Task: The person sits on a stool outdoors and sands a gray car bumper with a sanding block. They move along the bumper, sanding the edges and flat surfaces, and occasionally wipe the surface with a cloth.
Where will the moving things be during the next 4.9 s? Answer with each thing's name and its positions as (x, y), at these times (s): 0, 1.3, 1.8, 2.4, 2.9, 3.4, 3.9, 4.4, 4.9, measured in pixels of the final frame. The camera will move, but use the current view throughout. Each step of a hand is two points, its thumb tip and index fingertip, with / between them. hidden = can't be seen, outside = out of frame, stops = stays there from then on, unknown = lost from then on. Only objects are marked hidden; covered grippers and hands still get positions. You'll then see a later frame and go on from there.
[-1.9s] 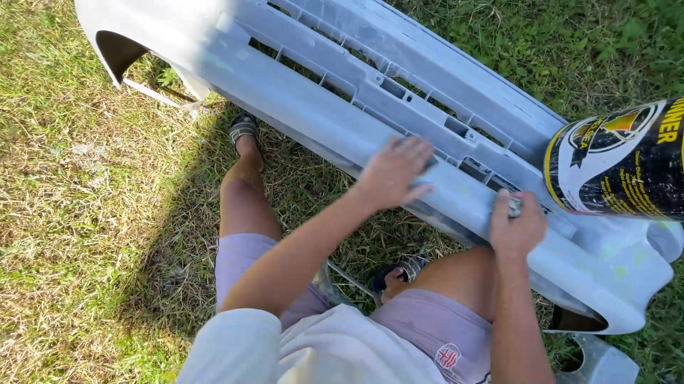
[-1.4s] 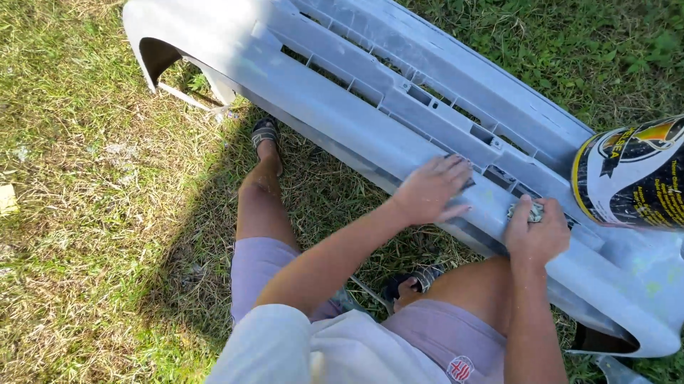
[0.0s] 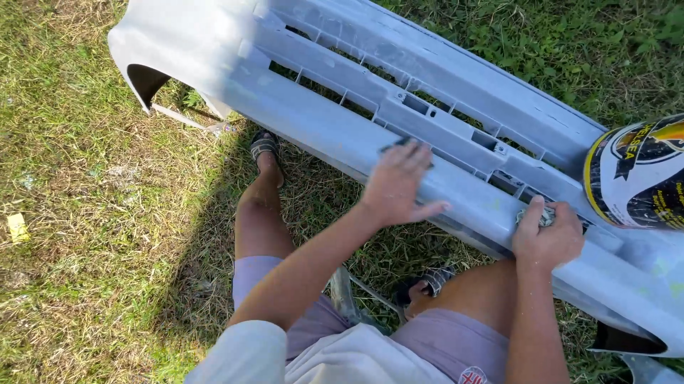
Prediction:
dark sanding block: (406, 149) outside (643, 147) (680, 148) outside outside (98, 243) (144, 178) (330, 110)
crumpled whitish cloth: (541, 217) outside outside outside outside (634, 13) (252, 42) (387, 128) (510, 206)
left hand: (432, 189)/(414, 139) outside (666, 131)/(666, 129) (663, 124)/(667, 120) outside outside (87, 254)/(101, 238) (141, 194)/(147, 180) (354, 135)/(334, 113)
right hand: (540, 199)/(543, 210) outside outside outside outside (653, 40)/(609, 10) (222, 28)/(246, 2) (254, 89)/(234, 79) (496, 200)/(500, 208)

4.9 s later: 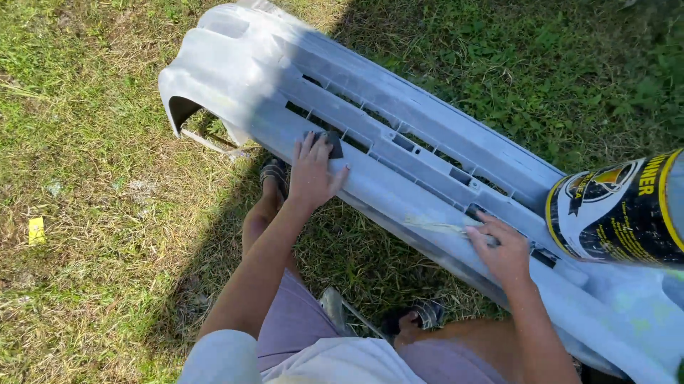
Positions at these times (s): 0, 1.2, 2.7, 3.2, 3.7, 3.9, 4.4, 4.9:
dark sanding block: (328, 144) (299, 130) (444, 212) (394, 176) (352, 151) (437, 205) (452, 215) (428, 201)
left hand: (347, 166)/(331, 147) (309, 145)/(306, 131) (445, 237)/(457, 218) (399, 204)/(404, 185) (361, 178)/(366, 155) (455, 245)/(457, 217) (470, 259)/(471, 224) (440, 235)/(443, 208)
right hand: (467, 229)/(471, 236) (471, 218)/(479, 218) (480, 219)/(489, 221) (483, 221)/(491, 224) (484, 220)/(491, 223) (482, 219)/(489, 222) (484, 222)/(492, 225) (484, 224)/(493, 227)

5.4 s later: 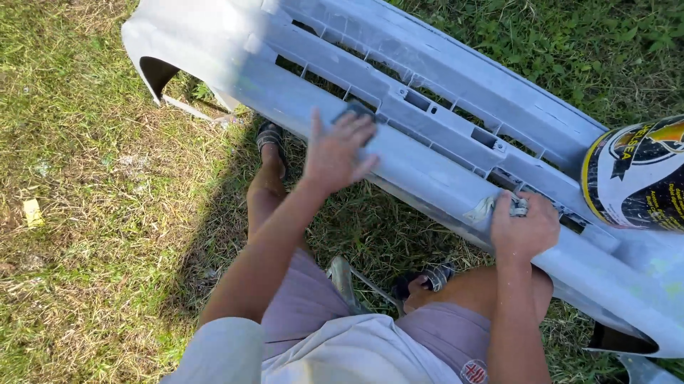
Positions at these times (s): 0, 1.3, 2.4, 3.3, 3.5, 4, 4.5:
dark sanding block: (356, 117) (241, 64) (235, 57) (259, 62) (205, 42) (219, 50) (217, 44)
crumpled whitish cloth: (511, 207) (391, 151) (380, 143) (358, 124) (359, 120) (361, 123) (359, 117)
left hand: (380, 152)/(378, 125) (275, 86)/(263, 67) (272, 79)/(258, 62) (300, 104)/(288, 77) (240, 66)/(229, 46) (242, 69)/(239, 56) (237, 63)/(233, 49)
right hand: (507, 193)/(518, 196) (368, 156)/(386, 133) (372, 132)/(373, 127) (348, 117)/(354, 116) (347, 114)/(354, 112) (348, 117)/(354, 114) (346, 111)/(353, 107)

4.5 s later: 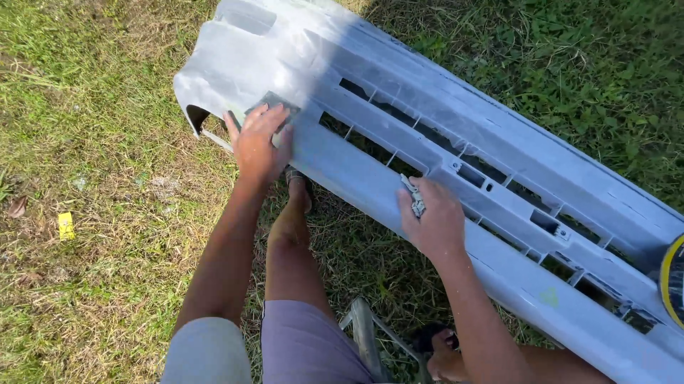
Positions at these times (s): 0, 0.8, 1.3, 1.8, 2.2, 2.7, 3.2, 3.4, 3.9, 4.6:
dark sanding block: (273, 110) (283, 115) (290, 121) (296, 120) (340, 144) (436, 214) (399, 189) (416, 198) (383, 167) (342, 141)
crumpled whitish cloth: (414, 197) (415, 202) (420, 202) (424, 203) (435, 216) (559, 307) (553, 308) (556, 305) (558, 310) (563, 305)
left hand: (290, 128)/(288, 114) (314, 148)/(304, 116) (322, 153)/(311, 125) (327, 155)/(316, 125) (357, 183)/(356, 154) (455, 281)/(452, 227) (437, 236)/(423, 196) (439, 238)/(431, 209) (398, 201)/(393, 169) (358, 145)/(339, 140)
right hand: (400, 191)/(407, 185) (402, 194)/(409, 187) (406, 191)/(413, 187) (410, 192)/(417, 188) (423, 205)/(425, 190) (564, 283)/(563, 278) (558, 285)/(563, 281) (555, 282)/(562, 282) (567, 289)/(571, 284) (567, 282)/(572, 278)

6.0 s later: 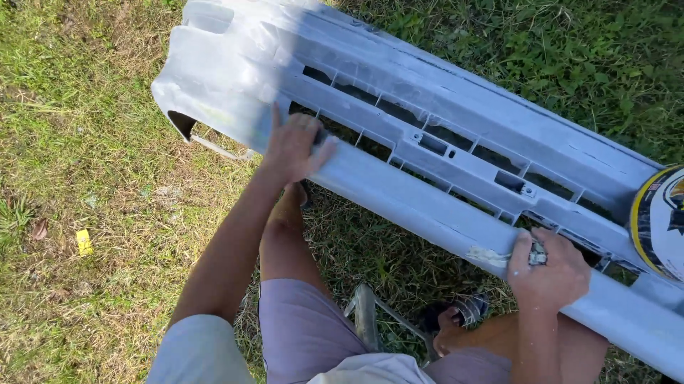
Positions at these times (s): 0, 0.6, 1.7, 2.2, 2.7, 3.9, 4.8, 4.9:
dark sanding block: (318, 135) (358, 148) (590, 273) (587, 264) (503, 219) (440, 188) (486, 228) (418, 191)
crumpled whitish cloth: (528, 255) (526, 253) (682, 333) outside outside outside outside (683, 337)
left hand: (336, 140)/(314, 141) (362, 160)/(355, 143) (608, 300)/(571, 264) (588, 296)/(535, 258) (487, 227)/(464, 199) (467, 232)/(425, 182) (513, 260)/(473, 217) (436, 211)/(414, 171)
right hand: (529, 233)/(534, 229) (527, 231)/(533, 229) outside outside outside outside outside (680, 320)/outside

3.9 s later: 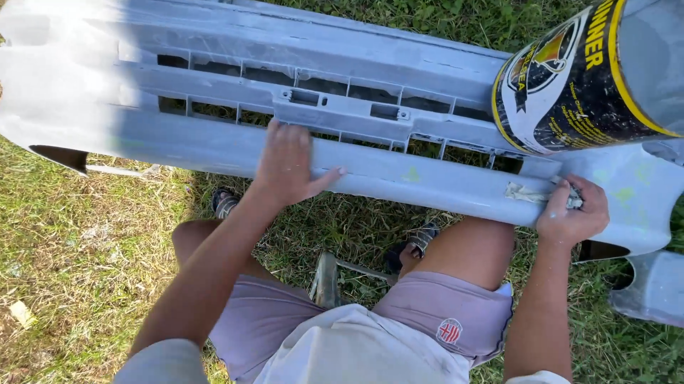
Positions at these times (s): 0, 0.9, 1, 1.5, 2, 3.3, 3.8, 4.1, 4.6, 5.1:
dark sanding block: (299, 137) (361, 161) (280, 146) (344, 157) (408, 167) (370, 153) (343, 150) (305, 144) (347, 153) (399, 163)
left hand: (348, 170)/(304, 136) (396, 181)/(361, 155) (311, 160)/(289, 128) (412, 215)/(404, 167) (259, 176)/(242, 120) (247, 140)/(241, 120) (247, 136)/(241, 123) (250, 134)/(242, 123) (248, 132)/(241, 122) (244, 131)/(242, 124)
right hand: (567, 186)/(568, 177) (557, 188)/(561, 181) (550, 184)/(556, 176) (389, 139)/(385, 126) (320, 147)/(351, 123) (349, 178)/(379, 146) (319, 178)/(354, 143) (268, 176)/(315, 135) (311, 188)/(356, 141) (368, 183)/(406, 153)

